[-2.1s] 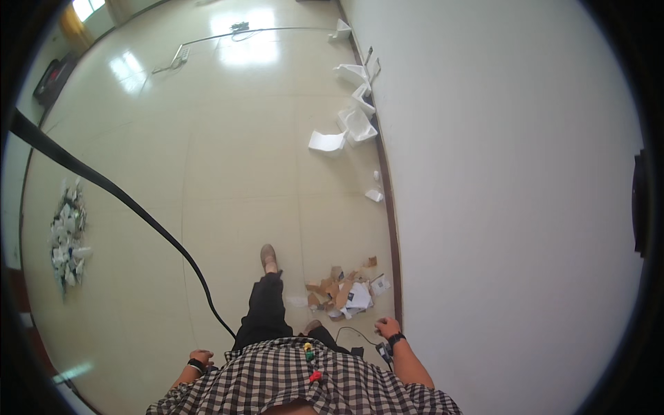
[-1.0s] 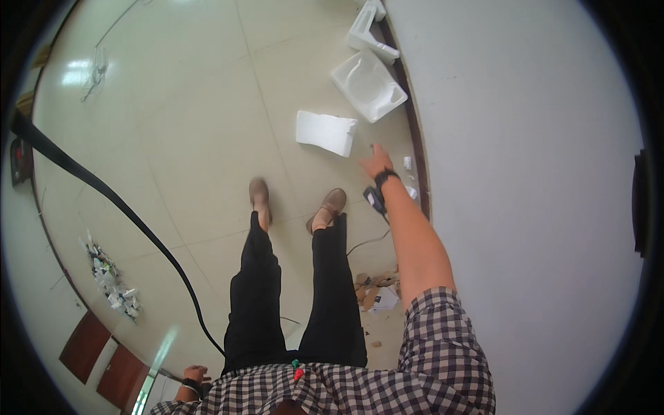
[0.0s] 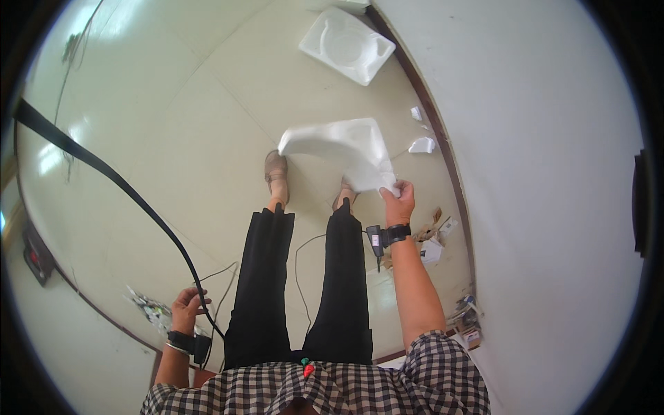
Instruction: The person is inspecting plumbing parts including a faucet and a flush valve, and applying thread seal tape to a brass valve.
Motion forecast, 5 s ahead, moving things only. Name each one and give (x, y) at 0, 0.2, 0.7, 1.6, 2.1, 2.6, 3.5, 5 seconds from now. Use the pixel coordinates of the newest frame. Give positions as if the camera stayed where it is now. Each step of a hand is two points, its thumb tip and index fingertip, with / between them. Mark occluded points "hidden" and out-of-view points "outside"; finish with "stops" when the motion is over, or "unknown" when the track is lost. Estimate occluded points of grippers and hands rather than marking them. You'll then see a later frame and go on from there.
white foam packing piece: (348, 145) (385, 155) (378, 201) (380, 309) (389, 324) (385, 340) (420, 331) (417, 337)
left hand: (198, 295)/(199, 291) (197, 283)/(198, 279) (219, 224)/(217, 217) (378, 282)/(378, 275) (419, 300)/(419, 296) (432, 320)/(433, 316) (450, 323)/(450, 319) (437, 344)/(437, 343)
right hand: (383, 189)/(394, 184) (395, 209)/(393, 201) (374, 253)/(369, 247) (356, 337)/(356, 327) (370, 346)/(371, 339) (374, 349)/(374, 346) (413, 337)/(413, 334) (404, 362)/(405, 360)

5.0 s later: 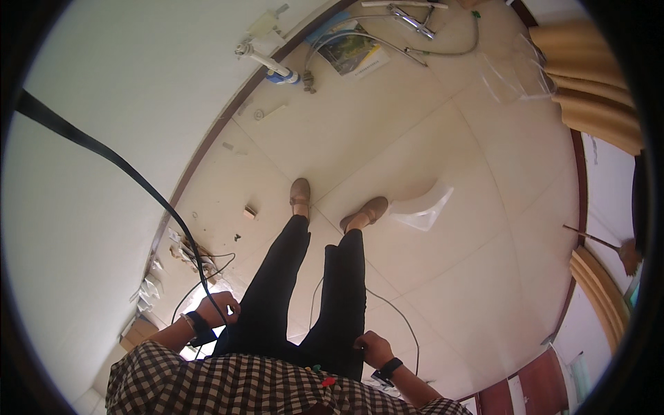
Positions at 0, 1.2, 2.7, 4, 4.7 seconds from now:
white foam packing piece: (420, 206) (425, 197) (356, 150) stops
left hand: (235, 316)/(236, 314) (172, 329)/(171, 332) (318, 180)/(312, 188) (319, 154)/(312, 155) (310, 92)/(301, 92)
right hand: (357, 349)/(356, 344) (423, 209)/(422, 203) (351, 192)/(351, 186) (425, 179)/(428, 173) (446, 155)/(449, 150)

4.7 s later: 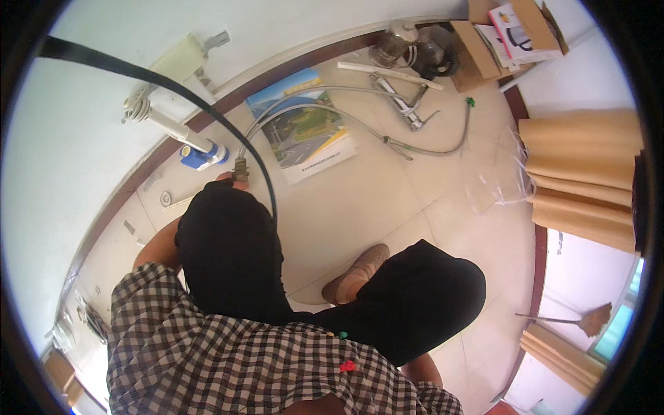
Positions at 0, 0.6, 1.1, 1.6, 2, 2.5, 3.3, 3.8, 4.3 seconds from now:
pair of grey braided hoses: (306, 102) (421, 45) (487, 122) (497, 85) (494, 101) (500, 168) (510, 182) (509, 192) (508, 194)
threaded brass fitting: (241, 168) (323, 36) (526, 107) (561, 63) (560, 65) (568, 117) (571, 134) (566, 155) (563, 151)
left hand: (243, 178)/(233, 174) (289, 58)/(299, 44) (430, 53)/outside (529, 33)/(509, 41) (529, 42)/(514, 44) (541, 90)/(542, 75) (574, 110)/(559, 93) (563, 131)/(547, 118) (554, 123)/(545, 111)
right hand: (402, 275)/(405, 268) (480, 152)/(501, 113) (468, 138)/(482, 94) (523, 81)/(533, 63) (550, 84)/(521, 76) (539, 131)/(546, 121) (596, 164)/(576, 133) (568, 165)/(558, 142) (537, 155)/(556, 147)

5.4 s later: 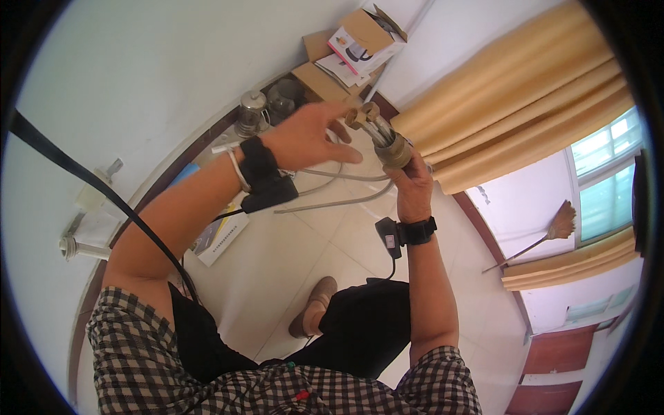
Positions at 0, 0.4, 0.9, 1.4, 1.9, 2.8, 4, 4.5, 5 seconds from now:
pair of grey braided hoses: (384, 185) (383, 188) (330, 134) (336, 184) (331, 183) (289, 244) (298, 276) (276, 283) (257, 258)
threaded brass fitting: (394, 151) (372, 162) (357, 124) (372, 173) (375, 164) (325, 219) (351, 236) (371, 248) (365, 219)
left hand: (356, 160)/(364, 110) (355, 171)/(334, 173) (330, 139)/(334, 146) (321, 204)/(323, 202) (304, 213)/(314, 207) (244, 236)/(253, 230) (272, 292)/(265, 291) (232, 288)/(236, 282) (234, 262)/(239, 257)
right hand: (385, 167)/(394, 142) (382, 164)/(380, 141) (365, 164)/(342, 171) (384, 153)/(365, 155) (395, 148)/(380, 143) (426, 171)/(418, 167) (334, 259)/(319, 258) (356, 259)/(350, 256) (352, 275)/(359, 271)

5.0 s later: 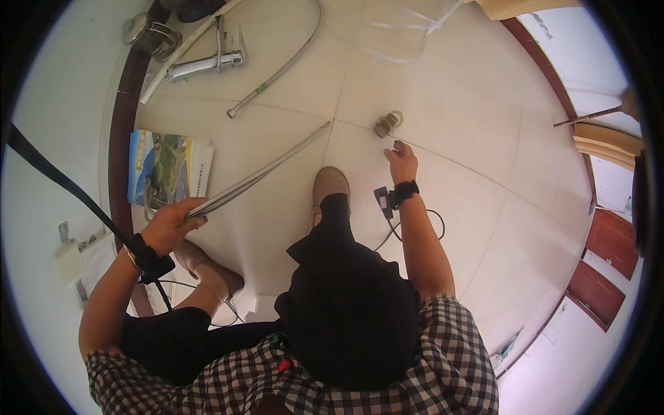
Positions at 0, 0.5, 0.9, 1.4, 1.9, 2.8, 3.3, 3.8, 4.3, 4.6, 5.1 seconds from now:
pair of grey braided hoses: (228, 195) (230, 100) (243, 69) stops
threaded brass fitting: (385, 126) (385, 126) (385, 126) (354, 123) (350, 136) outside outside (206, 62) (224, 95) (200, 73) (214, 103)
pale ring washer: hidden hidden hidden hidden hidden outside outside (164, 104) (161, 107) (160, 108) (181, 137)
left hand: (199, 222)/(205, 210) (237, 97)/(242, 96) (220, 126)/(217, 94) (223, 145)/(228, 131) (232, 119)/(239, 109) outside unknown
right hand: (384, 150)/(394, 141) (340, 161)/(339, 157) (344, 116)/(345, 95) (350, 133)/(359, 126) (345, 138)/(349, 131) outside unknown

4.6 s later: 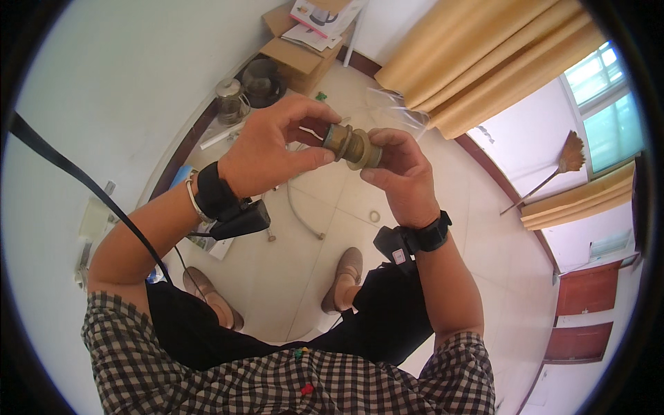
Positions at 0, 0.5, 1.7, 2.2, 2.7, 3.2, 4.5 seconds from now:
threaded brass fitting: (352, 146) (354, 164) (342, 158) (338, 154) (337, 154) (337, 157) (326, 137)
pale ring washer: (360, 149) (358, 166) (345, 160) (339, 156) (342, 155) (346, 160) (374, 159)
left hand: (328, 159)/(335, 117) (330, 166)/(339, 137) (321, 159)/(325, 135) (317, 151)/(320, 133) (319, 157)/(320, 134) (320, 164)/(323, 135) (300, 123)/(314, 125)
right hand: (364, 174)/(373, 137) (379, 163)/(378, 143) (368, 161)/(356, 168) (349, 173)/(360, 150) (365, 151)/(352, 157) (353, 166)/(349, 155) (362, 164)/(374, 135)

